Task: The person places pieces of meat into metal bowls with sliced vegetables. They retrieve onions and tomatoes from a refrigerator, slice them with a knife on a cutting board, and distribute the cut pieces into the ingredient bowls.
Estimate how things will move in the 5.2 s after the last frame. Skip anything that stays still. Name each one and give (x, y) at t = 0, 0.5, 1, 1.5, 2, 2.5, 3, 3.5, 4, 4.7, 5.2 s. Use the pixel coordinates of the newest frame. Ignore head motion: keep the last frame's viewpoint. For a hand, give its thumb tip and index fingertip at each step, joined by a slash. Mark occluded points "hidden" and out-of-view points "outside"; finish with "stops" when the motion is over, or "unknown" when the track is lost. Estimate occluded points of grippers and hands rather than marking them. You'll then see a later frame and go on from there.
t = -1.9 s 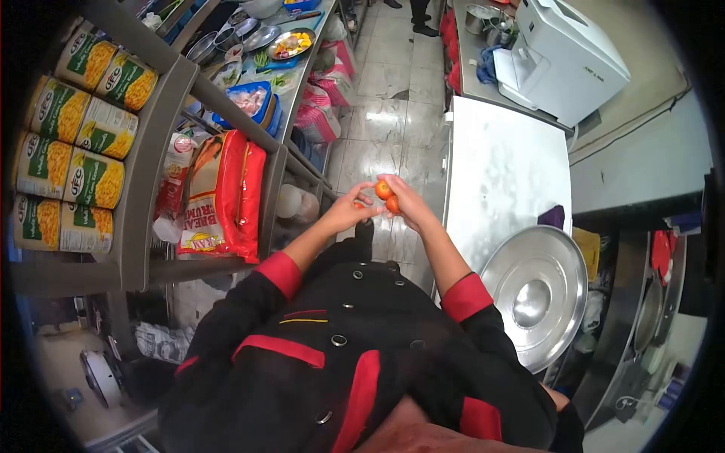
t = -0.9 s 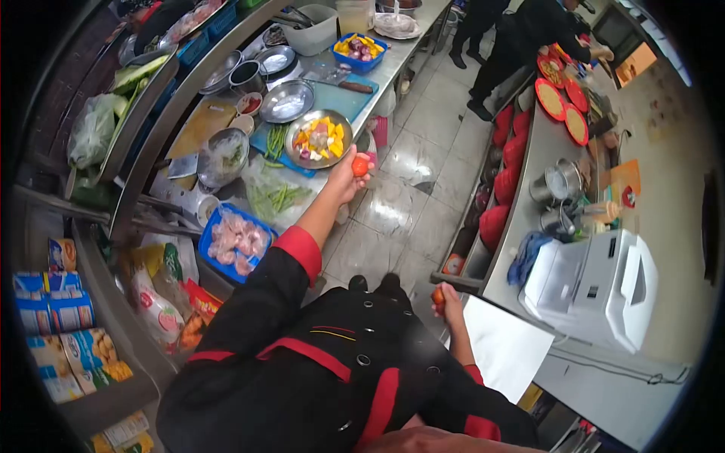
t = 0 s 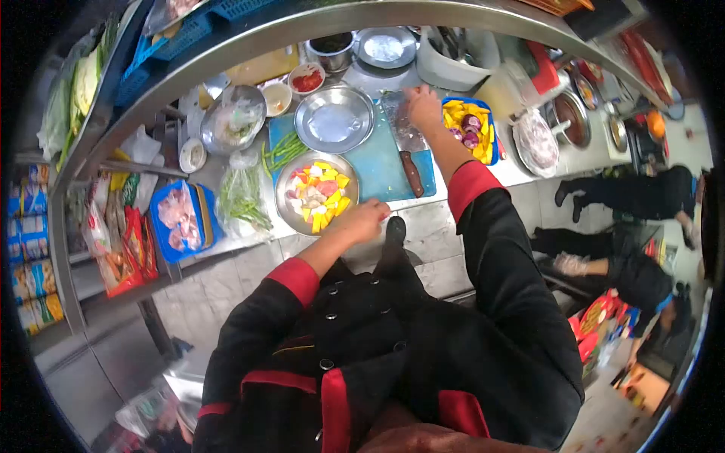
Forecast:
red tomato: (361, 209) (391, 156) (407, 158) (403, 156) (396, 153) (388, 166) (391, 163) (391, 161) (391, 163) stops
pair of orange-red tomatoes: (405, 190) (429, 100) stops
cleaver with wooden handle: (404, 142) (407, 124) (429, 162) (411, 152) (426, 174) (414, 179) (430, 199) (411, 178) (413, 179) (418, 174) (403, 164)
left hand: (377, 224)/(385, 212) (387, 170)/(385, 151) (399, 163)/(402, 147) (400, 163)/(401, 151) (401, 164)/(396, 149) (386, 171)/(386, 163) (388, 164)/(390, 154) (395, 176)/(390, 157) stops
right hand: (410, 100)/(409, 88) (412, 166)/(416, 137) (447, 190)/(452, 183) (432, 182)/(437, 176) (444, 201)/(449, 192) (432, 205)/(436, 195) (447, 232)/(454, 226) (430, 211)/(435, 203) (429, 205)/(433, 197) (436, 205)/(442, 198) (420, 193)/(425, 183)

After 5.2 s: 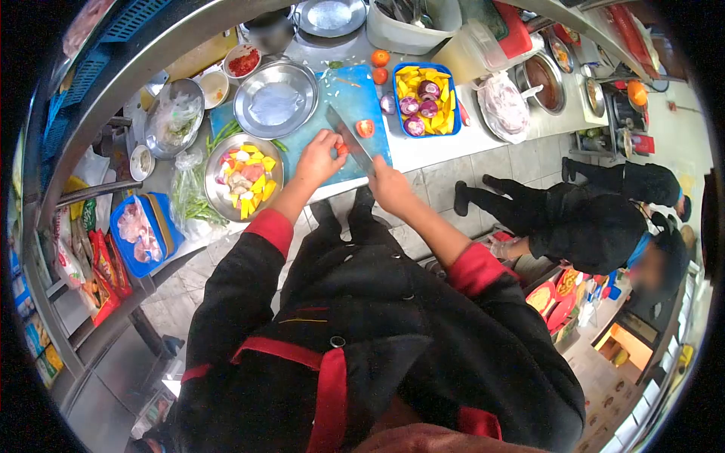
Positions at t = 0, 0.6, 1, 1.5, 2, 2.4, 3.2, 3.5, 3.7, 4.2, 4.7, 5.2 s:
red tomato: (341, 149) (332, 142) (326, 138) (282, 118) (242, 103) (212, 92) stops
tomato half: (365, 128) (365, 128) (365, 128) (365, 128) (365, 128) (364, 129) (359, 143) (362, 145) (363, 148) (360, 149) (359, 150) (365, 142)
cleaver with wooden handle: (352, 142) (403, 177) (398, 178) (402, 170) (406, 168) (404, 150) (376, 155) (402, 169) (393, 163) (358, 119) (365, 137) (403, 127)
left hand: (344, 151)/(340, 140) (353, 150)/(351, 134) (337, 141)/(330, 135) (338, 137)/(334, 132) (252, 66)/(243, 65) (366, 138)/(366, 124) (358, 149)/(358, 138) (358, 147)/(366, 135) (363, 153)/(364, 138) (363, 154)/(361, 140) (359, 154)/(357, 141) (364, 143)/(363, 130)
right hand: (372, 172)/(377, 162) (414, 209)/(416, 203) (408, 214)/(410, 210) (409, 207)/(412, 203) (415, 205)/(417, 202) (413, 186)/(419, 181) (398, 187)/(403, 177) (420, 207)/(428, 199) (413, 196)/(420, 190) (379, 158)/(385, 150) (383, 166)/(389, 157) (417, 162)/(421, 155)

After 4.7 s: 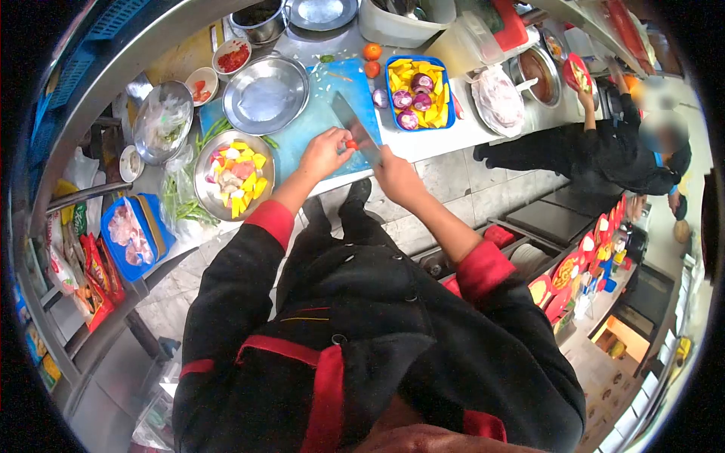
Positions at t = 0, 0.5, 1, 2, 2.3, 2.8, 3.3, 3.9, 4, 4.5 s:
tomato half: (351, 145) (357, 137) (188, 84) hidden hidden hidden hidden hidden hidden hidden
cleaver with wooden handle: (357, 131) (396, 121) (372, 125) (346, 102) stops
metal bowl of meat and sliced vegetables: (233, 174) (233, 174) (233, 174) (240, 188) (263, 176) stops
handful of peeled red onions: (416, 95) (416, 95) (416, 95) (416, 95) (416, 95) (413, 88) (411, 87) (459, 105) (466, 115) (419, 89)
small peeled red onion: (379, 97) (379, 97) (379, 97) (379, 97) (379, 97) (379, 97) (379, 97) (375, 95) (375, 94) (350, 76)
left hand: (351, 149)/(349, 136) (357, 137)/(356, 124) (193, 80)/(182, 74) (230, 226)/(231, 222) (244, 213)/(249, 213) (227, 226)/(230, 221) (254, 194)/(253, 188) (381, 98)/(382, 83) (380, 91)/(381, 81) (362, 72)/(356, 59)
right hand: (376, 161)/(382, 152) (412, 156)/(415, 149) (391, 162)/(393, 147) (284, 162)/(279, 143) (375, 115)/(375, 103) (398, 96)/(411, 75) (403, 96)/(405, 81) (461, 99)/(463, 90) (466, 105)/(466, 98) (415, 106)/(413, 86)

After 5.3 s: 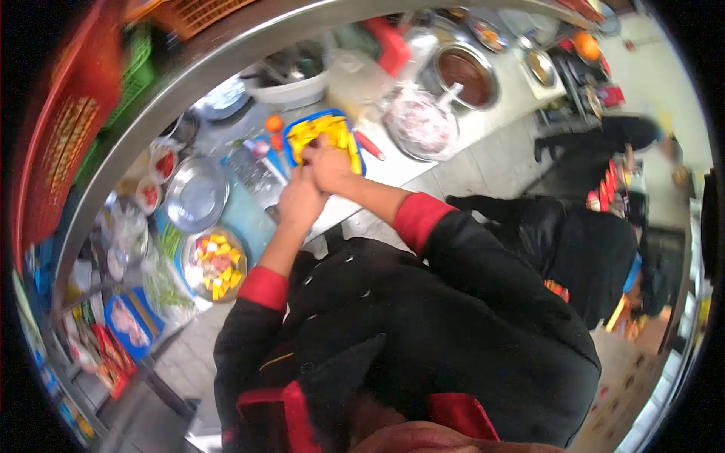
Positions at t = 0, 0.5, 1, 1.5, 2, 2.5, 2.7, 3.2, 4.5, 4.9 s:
handful of peeled red onions: (317, 147) (325, 150) (322, 151) (304, 187) (254, 187) (235, 169) stops
peeled red onion: hidden hidden (284, 172) (255, 129) (249, 134) stops
left hand: (324, 186)/(310, 170) (326, 179)/(312, 157) (287, 172)/(277, 161) (250, 132)/(244, 126) (211, 269)/(210, 266) (213, 303)/(212, 300) (207, 302)/(206, 300) (177, 290)/(176, 286) (184, 271)/(183, 266) (179, 282)/(172, 274)
right hand: (312, 164)/(309, 156) (319, 164)/(317, 150) (322, 167)/(316, 149) (305, 201)/(296, 177) (257, 199)/(245, 184) (244, 178)/(223, 162) (253, 170)/(231, 159) (314, 172)/(304, 158) (306, 247)/(304, 231) (305, 242)/(303, 225)

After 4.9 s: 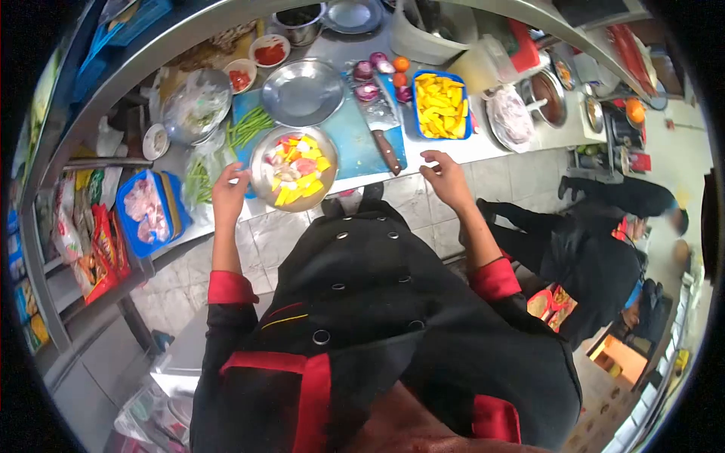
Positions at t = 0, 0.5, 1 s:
left hand: (250, 170)/(240, 162) (272, 196)/(270, 186) (273, 204)/(270, 193)
right hand: (423, 166)/(425, 151) (446, 128)/(450, 115) (424, 127)/(434, 108)

